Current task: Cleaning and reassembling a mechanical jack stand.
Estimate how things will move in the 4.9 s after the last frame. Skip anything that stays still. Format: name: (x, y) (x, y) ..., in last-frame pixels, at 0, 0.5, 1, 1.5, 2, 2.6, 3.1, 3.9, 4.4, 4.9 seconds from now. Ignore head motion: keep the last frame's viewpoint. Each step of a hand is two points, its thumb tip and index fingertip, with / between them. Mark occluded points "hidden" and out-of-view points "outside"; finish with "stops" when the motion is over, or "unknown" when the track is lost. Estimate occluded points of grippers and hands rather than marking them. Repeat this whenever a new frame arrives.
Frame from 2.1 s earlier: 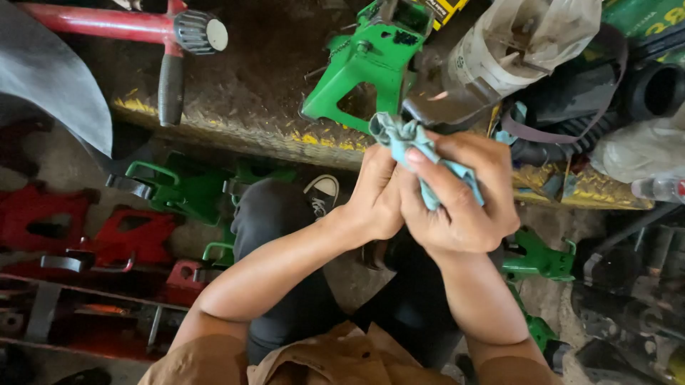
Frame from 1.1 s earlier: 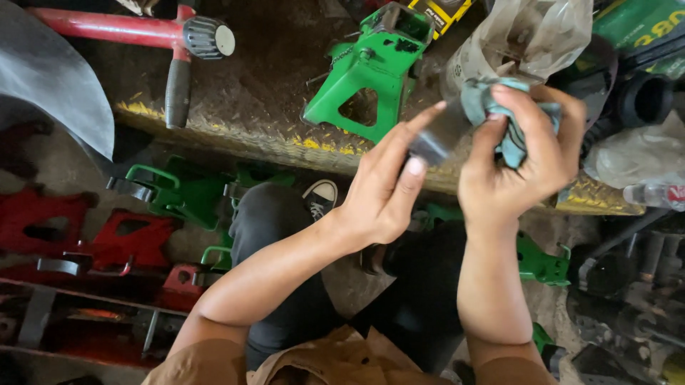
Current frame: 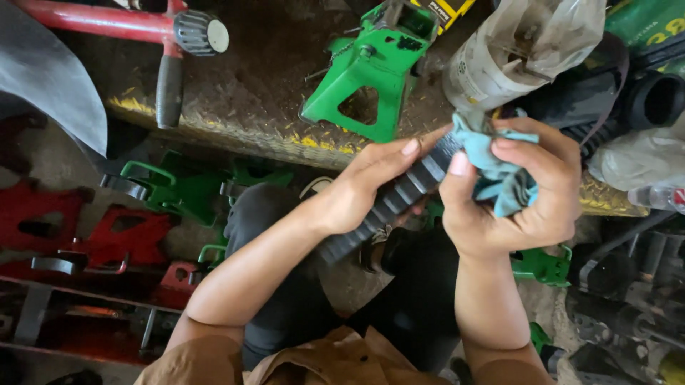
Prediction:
dark toothed ratchet bar with saddle: (401, 192) (386, 191) (377, 173) (373, 161) (367, 155) (357, 148) (348, 140) (320, 136) (312, 139) (304, 138)
light blue cleaning rag: (495, 163) (418, 148) (443, 139) (403, 146) (391, 143) (388, 156) (382, 169) (364, 173) (372, 176) (382, 184)
left hand: (412, 143)/(453, 131) (385, 102)/(423, 122) (358, 94)/(379, 71) (346, 98)/(350, 54) (330, 105)/(329, 54) (305, 101)/(318, 48) (292, 96)/(293, 35) (244, 98)/(242, 51) (224, 97)/(266, 70) (199, 103)/(235, 69)
right hand: (457, 147)/(507, 140) (412, 150)/(404, 133) (436, 132)/(430, 119) (401, 149)/(384, 125) (390, 157)/(372, 132) (393, 166)/(374, 147) (375, 187)/(362, 170) (358, 192)/(344, 178) (370, 196)/(348, 182) (379, 193)/(362, 179)

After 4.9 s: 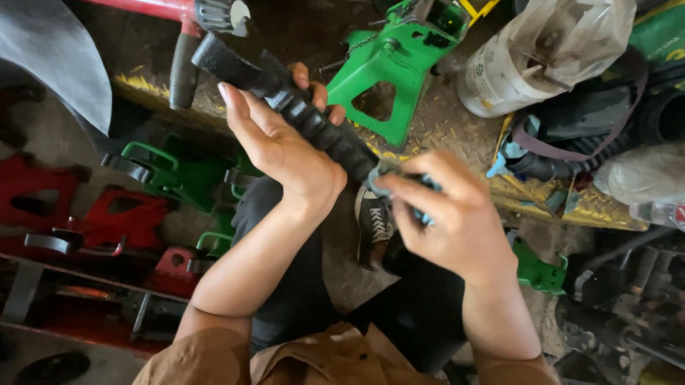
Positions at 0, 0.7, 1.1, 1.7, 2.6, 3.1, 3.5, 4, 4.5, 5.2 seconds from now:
dark toothed ratchet bar with saddle: (324, 135) (322, 134) (328, 136) (340, 158) (325, 144) (300, 133) (316, 140) (382, 207) (394, 215) (390, 206)
light blue cleaning rag: (401, 187) (415, 211) (445, 220) (442, 245) (393, 261) (369, 255) (370, 317) (397, 177) (437, 160) (465, 169)
left hand: (221, 92)/(259, 59) (207, 90)/(251, 54) (194, 66)/(250, 41) (258, 51)/(300, 73) (250, 41)/outside (210, 42)/outside (243, 30)/(298, 64) (386, 91)/(444, 119) (408, 114)/(450, 157) (392, 99)/(440, 135)
right hand: (397, 196)/(381, 181) (400, 224)/(392, 212) (433, 235)/(422, 220) (422, 261)/(439, 258) (385, 258)/(400, 249) (379, 258)/(387, 242) (398, 345)/(382, 327) (412, 188)/(418, 181) (448, 166)/(461, 168) (455, 205)/(488, 142)

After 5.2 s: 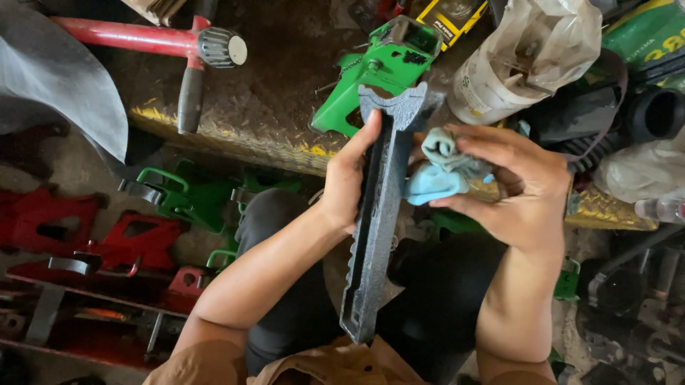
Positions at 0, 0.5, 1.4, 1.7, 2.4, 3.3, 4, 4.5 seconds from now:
dark toothed ratchet bar with saddle: (378, 209) (387, 209) (380, 205) (384, 198) (374, 197) (394, 223) (431, 211) (432, 202)
light blue cleaning rag: (442, 168) (447, 191) (438, 180) (437, 167) (446, 138) (482, 170) (480, 204) (481, 241)
left hand: (372, 110)/(419, 140) (386, 119)/(418, 159) (376, 114)/(399, 146) (372, 119)/(391, 139) (349, 103)/(394, 118) (397, 138)/(434, 193) (416, 217)/(420, 190) (406, 206)/(414, 184)
right hand: (436, 202)/(460, 142) (476, 183)/(472, 170) (456, 184)/(451, 175) (447, 168)/(459, 143) (437, 165)/(442, 146) (473, 168)/(496, 165) (453, 201)/(473, 175) (475, 245)/(476, 223)

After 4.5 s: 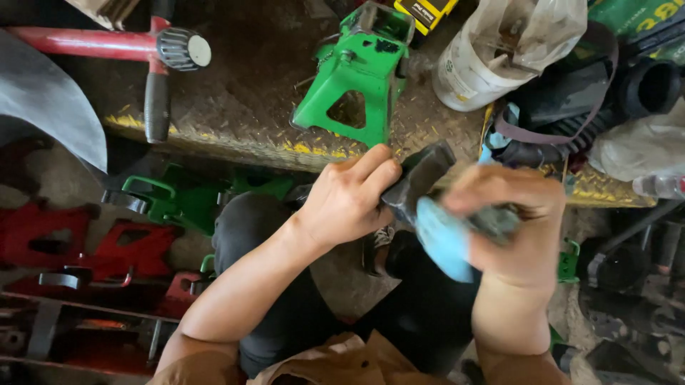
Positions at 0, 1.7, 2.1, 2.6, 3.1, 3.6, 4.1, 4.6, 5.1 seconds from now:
dark toothed ratchet bar with saddle: (412, 192) (432, 124) (424, 119) (426, 112) (430, 106) (443, 120) stops
light blue cleaning rag: (460, 230) (468, 133) (439, 121) (440, 123) (443, 122) (449, 94) (432, 80) (404, 56) (383, 98)
green jack stand base: (355, 77) hidden (359, 98) (360, 100) (354, 99) (353, 98) (359, 87) (375, 85) (371, 87)
right hand: (455, 235)/(453, 212) (425, 136)/(440, 130) (415, 130)/(441, 116) (421, 131)/(441, 103) (425, 127)/(444, 111) (438, 89)/(458, 78) (402, 61)/(391, 37) (421, 50)/(420, 23) (393, 87)/(396, 76)

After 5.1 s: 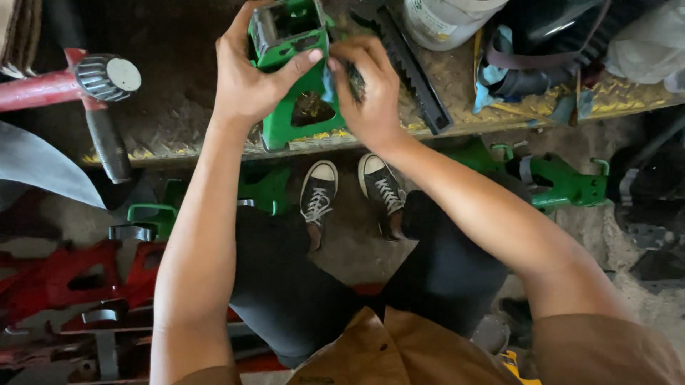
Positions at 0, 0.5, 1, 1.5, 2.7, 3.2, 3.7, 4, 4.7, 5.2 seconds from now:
light blue cleaning rag: (330, 77) (354, 61) (347, 25) (373, 39) (401, 11) (370, 1) (359, 3) (305, 125) (323, 9) outside
green jack stand base: (300, 77) (295, 76) (290, 51) (298, 41) (333, 70) (302, 71) (274, 83) (279, 101) (293, 108) (291, 95)
left hand: (318, 53)/(291, 7) (306, 43)/(286, 18) (317, 25)/outside (351, 34)/outside (376, 180)/(342, 125) (331, 155)/(285, 112) (329, 164)/(306, 172) (334, 201)/(311, 207) (345, 203)/(319, 201) (346, 184)/(313, 185)
right hand: (336, 59)/(335, 46) (340, 56)/(339, 42) (351, 32)/outside (376, 44)/(365, 44) (387, 12)/outside (364, 3)/outside (356, 7)/outside (314, 122)/(291, 109) (337, 42)/(324, 42) outside

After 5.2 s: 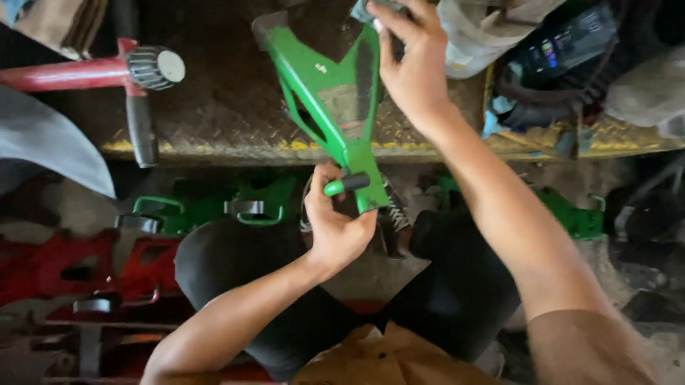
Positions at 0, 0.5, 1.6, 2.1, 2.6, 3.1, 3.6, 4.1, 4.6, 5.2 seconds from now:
light blue cleaning rag: (372, 15) (385, 44) (559, 44) (559, 27) (370, 62) (351, 84) (351, 136) (393, 53) (377, 127) (348, 147)
left hand: (374, 190)/(344, 187) (370, 200)/(343, 190) (377, 209)/(348, 194) (376, 208)/(348, 193) (377, 204)/(349, 190) (375, 203)/(342, 187) (373, 203)/(340, 185) (373, 199)/(338, 180) (372, 197)/(337, 177) (372, 203)/(333, 177)
right hand: (378, 27)/(370, 9) (396, 57)/(390, 48) (581, 21)/(577, 19) (583, 9)/(583, 5) (379, 57)/(376, 44) (362, 74)/(361, 68) (365, 126)/(371, 117) (391, 65)/(401, 58) (378, 136)/(383, 124) (363, 172)/(352, 155)

